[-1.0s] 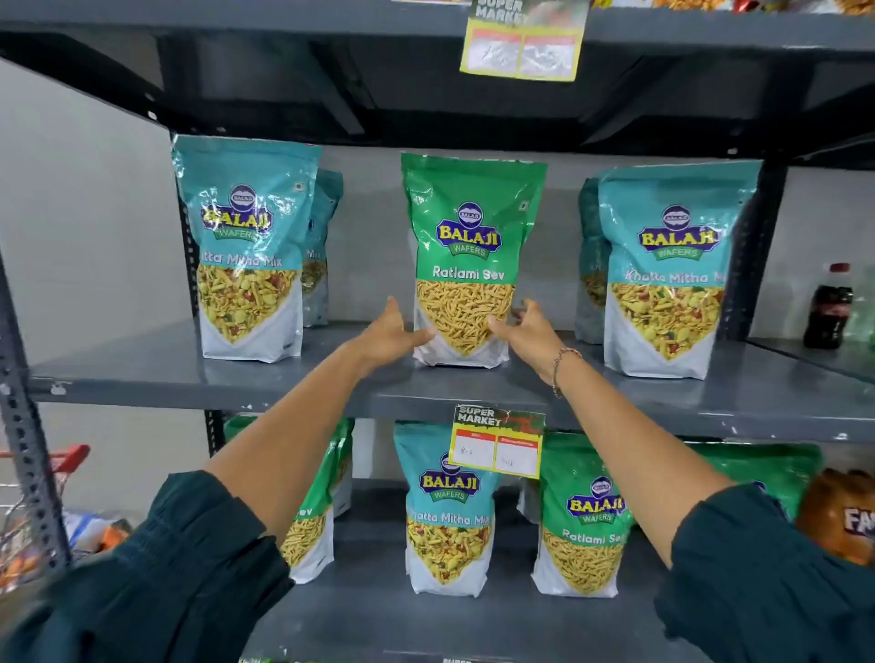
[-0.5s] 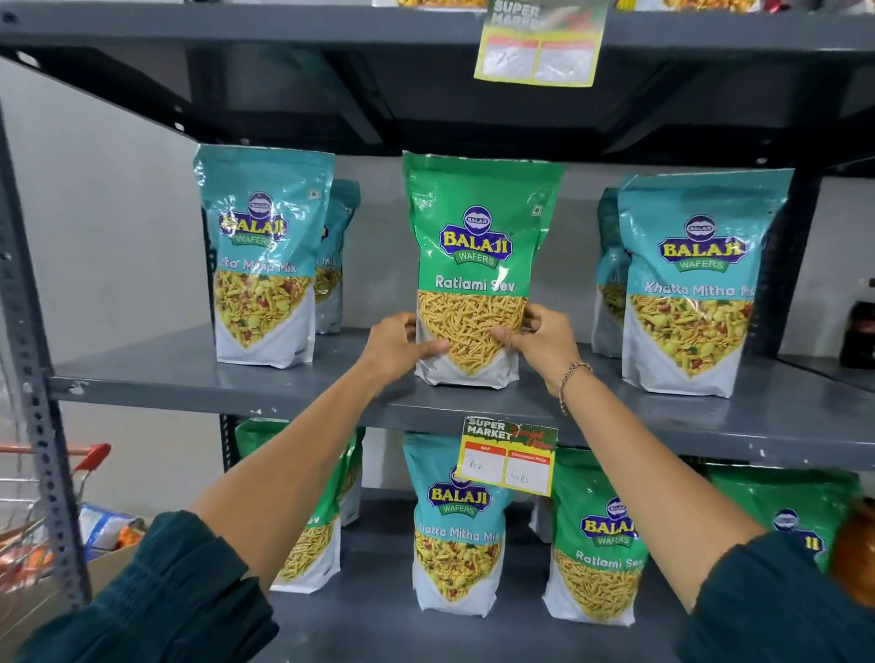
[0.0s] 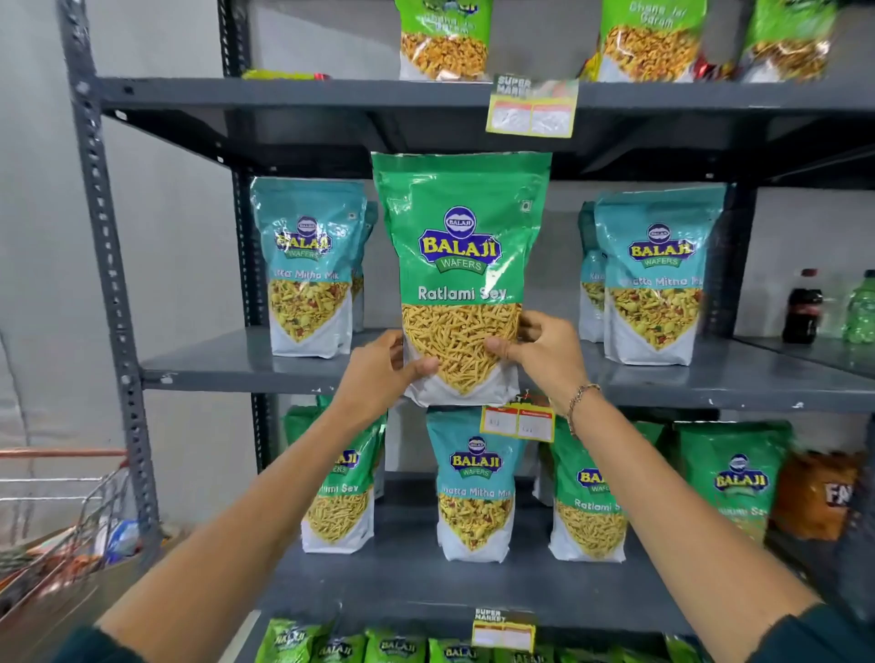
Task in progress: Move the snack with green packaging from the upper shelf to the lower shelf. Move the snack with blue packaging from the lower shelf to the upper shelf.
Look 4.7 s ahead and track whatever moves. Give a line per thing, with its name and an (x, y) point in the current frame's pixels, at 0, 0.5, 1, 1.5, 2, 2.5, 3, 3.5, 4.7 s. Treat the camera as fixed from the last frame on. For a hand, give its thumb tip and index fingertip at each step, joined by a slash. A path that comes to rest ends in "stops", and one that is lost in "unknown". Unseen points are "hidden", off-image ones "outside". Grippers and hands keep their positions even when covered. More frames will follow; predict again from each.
green Balaji Ratlami Sev pouch: (461, 278) (425, 424) (391, 495) (381, 481) (376, 488) stops
blue Balaji Khatta Mitha pouch: (474, 484) (474, 484) (474, 484) (474, 484) (474, 484) (476, 471) (482, 476) (511, 514) (486, 260)
left hand: (445, 364)/(419, 359) (398, 526)/(376, 487) (367, 575)/(338, 543) (360, 551)/(333, 526) (357, 556)/(330, 529) (468, 547)/(443, 524) (464, 532)/(452, 512) (488, 584)/(467, 556) (453, 327)/(434, 331)
right hand: (481, 342)/(494, 323) (442, 506)/(466, 467) (401, 563)/(422, 533) (389, 544)/(409, 521) (389, 547)/(405, 521) (493, 518)/(512, 513) (494, 537)/(507, 516) (526, 593)/(542, 560) (499, 336)/(509, 315)

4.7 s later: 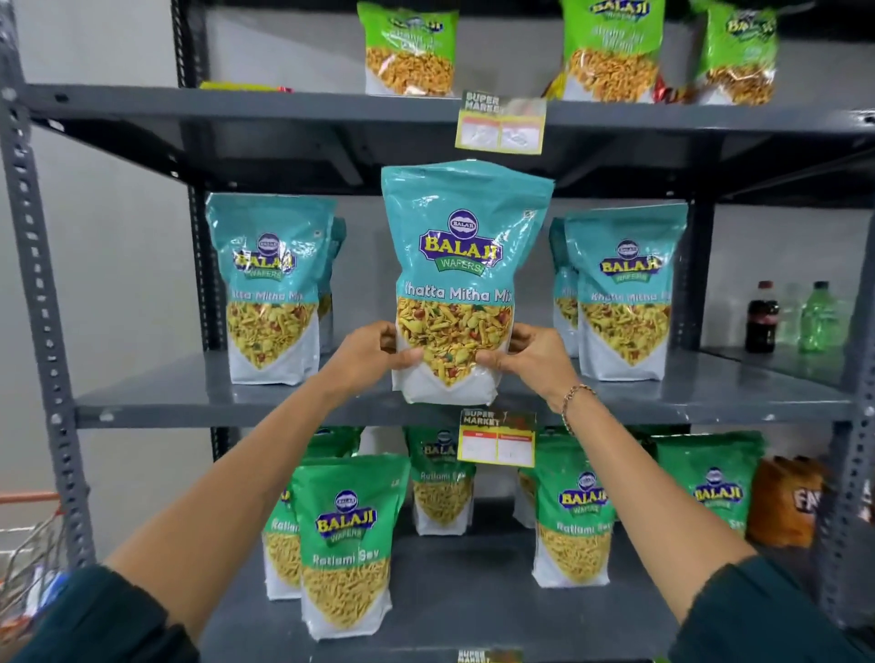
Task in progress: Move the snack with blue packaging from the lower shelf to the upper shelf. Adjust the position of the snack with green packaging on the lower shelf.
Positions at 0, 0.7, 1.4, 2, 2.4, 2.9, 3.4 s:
green Balaji Ratlami Sev pouch: (347, 544) (347, 544) (347, 544) (347, 544) (347, 544) (354, 528) (449, 500)
blue Balaji Khatta Mitha pouch: (458, 282) (468, 292) (465, 296) (455, 317) (455, 317) hidden hidden
left hand: (426, 352)/(405, 357) (447, 346)/(434, 345) (445, 341)/(421, 335) (361, 472)/(367, 490) (304, 619)/(294, 603) (338, 606)/(309, 584) (432, 569)/(411, 553)
right hand: (474, 361)/(484, 338) (483, 347)/(490, 330) (489, 344)/(498, 339) (430, 471)/(429, 476) (392, 602)/(392, 598) (380, 606)/(389, 576) (470, 574)/(474, 553)

